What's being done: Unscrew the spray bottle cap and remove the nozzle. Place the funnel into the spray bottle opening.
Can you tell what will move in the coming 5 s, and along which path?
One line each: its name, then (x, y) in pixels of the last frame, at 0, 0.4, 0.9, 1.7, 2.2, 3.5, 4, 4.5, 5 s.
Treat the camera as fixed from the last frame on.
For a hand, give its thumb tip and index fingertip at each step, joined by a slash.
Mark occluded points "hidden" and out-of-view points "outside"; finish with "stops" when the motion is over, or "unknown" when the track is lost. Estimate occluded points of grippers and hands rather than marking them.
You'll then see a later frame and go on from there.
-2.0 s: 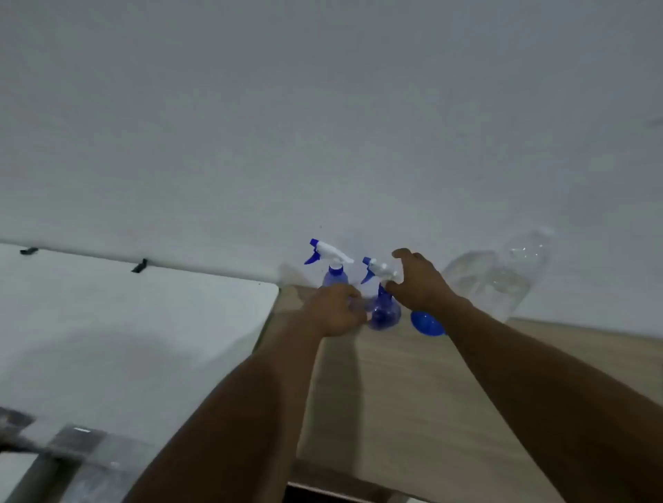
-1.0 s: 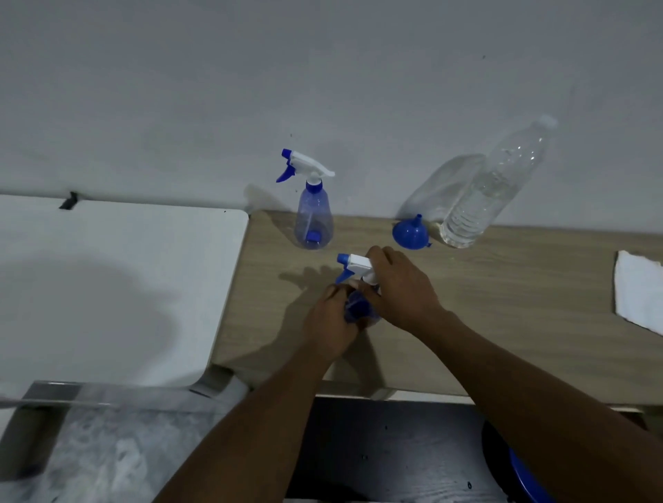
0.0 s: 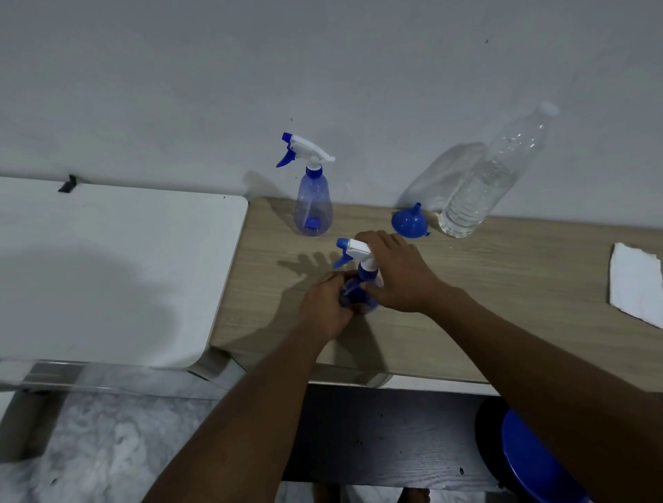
white and light blue spray nozzle: (356, 251) (362, 247) (364, 243) (446, 157) (411, 291) (415, 296) stops
blue plastic funnel: (410, 222) (410, 222) (410, 222) (410, 222) (410, 222) (372, 216) (367, 246) (373, 251) (375, 252)
left hand: (361, 308)/(355, 275) (361, 307)/(356, 275) (362, 307)/(356, 275) (370, 310)/(358, 273) (369, 307)/(359, 272) (364, 303)/(352, 272) (373, 310)/(357, 276) (367, 308)/(359, 273) (374, 306)/(359, 311)
right hand: (360, 283)/(358, 243) (357, 281)/(364, 242) (360, 264)/(360, 242) (460, 139)/(436, 157) (404, 293)/(411, 286) (364, 205)/(375, 203) (362, 269)/(385, 248) (368, 290)/(397, 229) (475, 249)/(482, 250)

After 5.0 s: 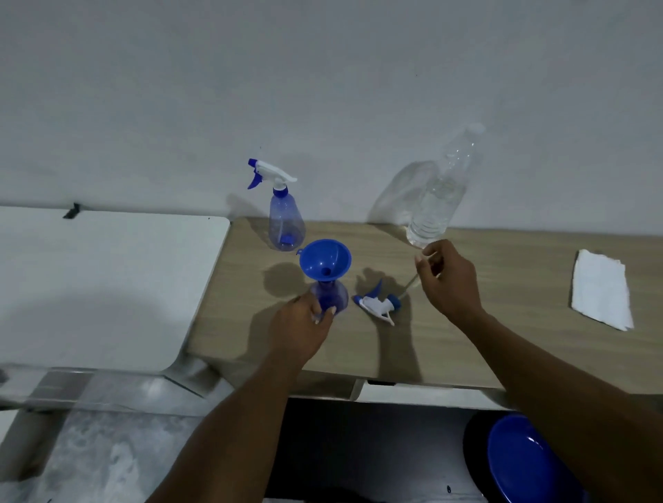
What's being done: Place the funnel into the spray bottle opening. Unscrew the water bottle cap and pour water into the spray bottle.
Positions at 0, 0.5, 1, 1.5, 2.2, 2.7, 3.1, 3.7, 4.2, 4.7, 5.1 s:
large clear water bottle: (443, 189) (443, 189) (469, 210) (466, 261) (468, 260) (470, 262) (470, 261) (476, 260) (448, 228) (423, 259) (421, 260)
white bottle cap: (476, 129) (476, 129) (498, 157) (512, 201) (520, 200) (536, 173) (511, 253) (490, 323) stops
left hand: (331, 311)/(317, 316) (460, 253)/(432, 235) (516, 222)/(460, 196) (499, 275)/(463, 240) (501, 281)/(461, 241) (501, 285)/(465, 243) (499, 286)/(461, 242) (443, 318)/(417, 274) (334, 325)/(315, 312) (330, 317)/(325, 292) (333, 317)/(325, 288)
right hand: (418, 256)/(426, 256) (466, 144)/(480, 108) (484, 159)/(494, 152) (497, 209)/(496, 202) (502, 213)/(520, 201) (531, 176)/(519, 164) (498, 312)/(494, 294) (471, 286)/(477, 233) (432, 233)/(452, 203) (408, 265)/(405, 229) (414, 266)/(400, 227)

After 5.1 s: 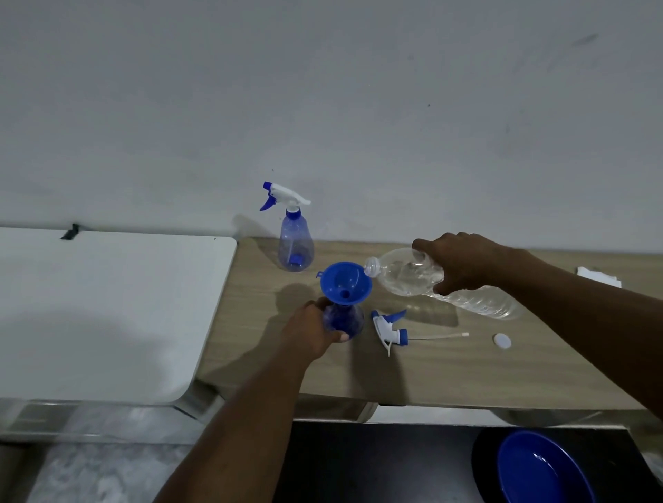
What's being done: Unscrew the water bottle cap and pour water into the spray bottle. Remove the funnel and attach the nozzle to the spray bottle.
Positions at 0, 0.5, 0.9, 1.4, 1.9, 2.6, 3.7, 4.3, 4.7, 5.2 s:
blue plastic funnel: (345, 283) (345, 283) (345, 283) (345, 283) (345, 283) (345, 283) (345, 283) (344, 274) (363, 261) (356, 290)
large clear water bottle: (440, 282) (442, 286) (440, 286) (441, 284) (442, 282) (440, 276) (450, 244) stops
right hand: (433, 287)/(418, 249) (437, 289)/(419, 251) (438, 289)/(416, 251) (437, 288)/(416, 249) (441, 285)/(417, 246) (425, 283)/(427, 247) (384, 263)/(415, 227) (335, 295)/(338, 253) (359, 256)/(375, 249) (360, 300)/(381, 282)

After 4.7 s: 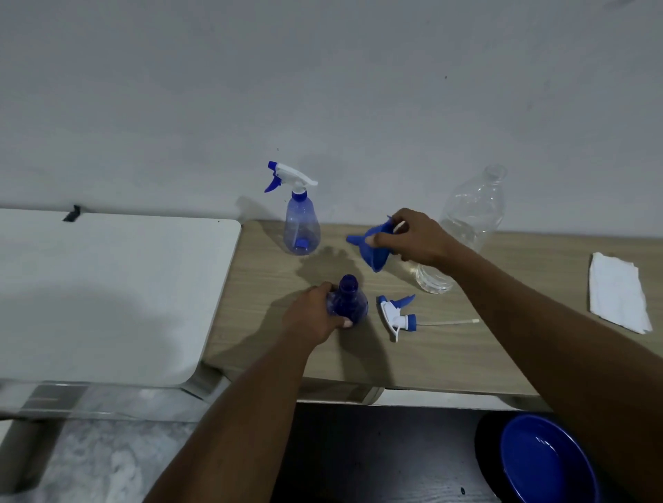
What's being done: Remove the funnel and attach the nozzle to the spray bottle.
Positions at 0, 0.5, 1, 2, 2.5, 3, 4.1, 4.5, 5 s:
round blue spray bottle: (347, 303) (346, 305) (349, 309) (352, 312) (349, 316) (350, 315) (352, 318) (357, 326) (427, 368)
white and light blue spray nozzle: (395, 316) (395, 316) (392, 313) (351, 260) (340, 271) (343, 269) (351, 270) (356, 274) (381, 293)
blue plastic funnel: (374, 245) (366, 276) (371, 269) stops
left hand: (355, 327)/(341, 292) (352, 327)/(339, 296) (354, 331)/(340, 299) (354, 333)/(345, 303) (359, 335)/(343, 298) (356, 332)/(342, 304) (361, 335)/(346, 302) (360, 341)/(352, 311) (340, 344)/(328, 326)
right hand: (369, 240)/(385, 232) (368, 285)/(390, 267) (386, 324)/(396, 305) (361, 263)/(363, 256) (353, 290)/(339, 256) (338, 295)/(349, 260) (346, 294)/(359, 270) (349, 295)/(358, 278) (365, 306)/(364, 306)

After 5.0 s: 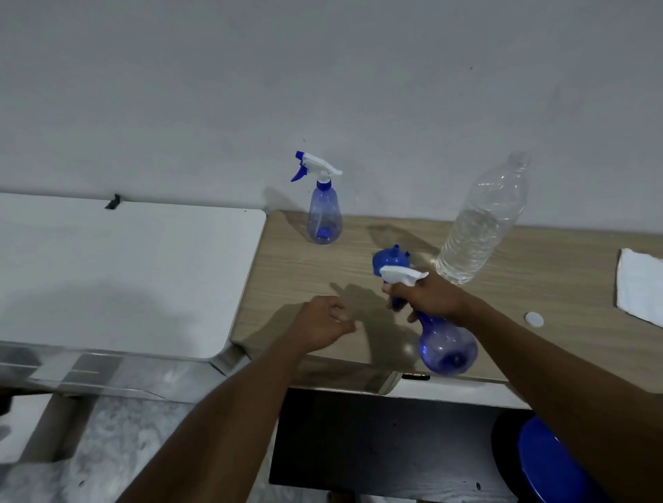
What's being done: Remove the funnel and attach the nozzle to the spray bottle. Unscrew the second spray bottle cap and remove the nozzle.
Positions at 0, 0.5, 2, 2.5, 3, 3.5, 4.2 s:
round blue spray bottle: (446, 345) (459, 352) (378, 218) stops
white and light blue spray nozzle: (402, 276) (399, 286) (376, 182) stops
tall blue spray bottle: (324, 215) (324, 215) (324, 215) (326, 215) (331, 255) (335, 272) (335, 275)
white and dark blue spray nozzle: (316, 165) (316, 165) (316, 165) (316, 165) (315, 208) (321, 219) (319, 226)
left hand: (361, 326)/(349, 309) (286, 312)/(288, 301) (331, 233)/(327, 221) (332, 205)/(319, 190) (340, 247)/(322, 230) (346, 268)/(330, 250) (346, 269)/(329, 250)
right hand: (386, 289)/(385, 290) (383, 294)/(387, 299) (384, 190)/(384, 185) (343, 159)/(346, 145) (313, 223)/(326, 204) (317, 244)/(329, 213) (327, 249)/(319, 217)

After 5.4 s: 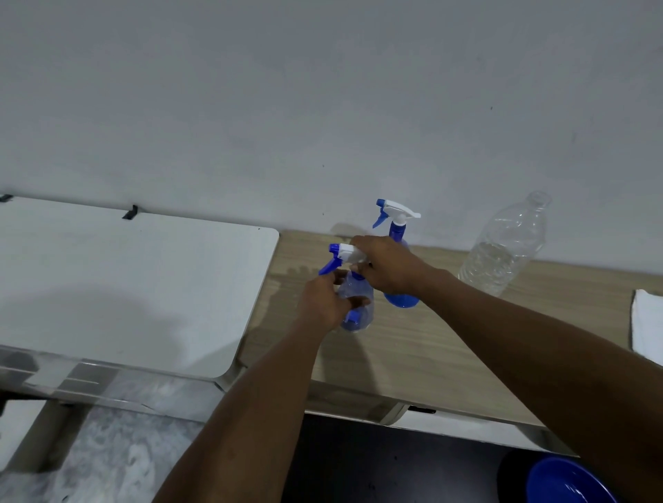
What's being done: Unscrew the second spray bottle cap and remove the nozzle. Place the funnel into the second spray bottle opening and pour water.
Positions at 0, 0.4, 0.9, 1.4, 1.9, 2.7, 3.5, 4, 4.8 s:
tall blue spray bottle: (355, 303) (354, 303) (358, 300) (362, 300) (362, 301) (361, 299) (362, 303) (364, 303) (371, 304)
white and dark blue spray nozzle: (348, 254) (344, 254) (382, 193) (450, 210) (394, 350) stops
blue plastic funnel: (402, 299) (402, 299) (402, 299) (402, 299) (402, 299) (394, 281) (365, 253) (370, 258) (370, 258)
left hand: (365, 295)/(350, 279) (368, 298)/(350, 278) (368, 301)/(356, 281) (374, 302)/(355, 279) (373, 303)/(357, 281) (373, 302)/(353, 281) (371, 299)/(351, 282) (369, 301)/(358, 286) (382, 304)/(363, 286)
right hand: (356, 267)/(350, 255) (354, 271)/(351, 255) (391, 198)/(384, 214) (460, 212)/(452, 225) (396, 363)/(401, 343) (385, 293)/(401, 267) (360, 278)/(380, 243) (379, 270)/(409, 233) (472, 243)/(510, 239)

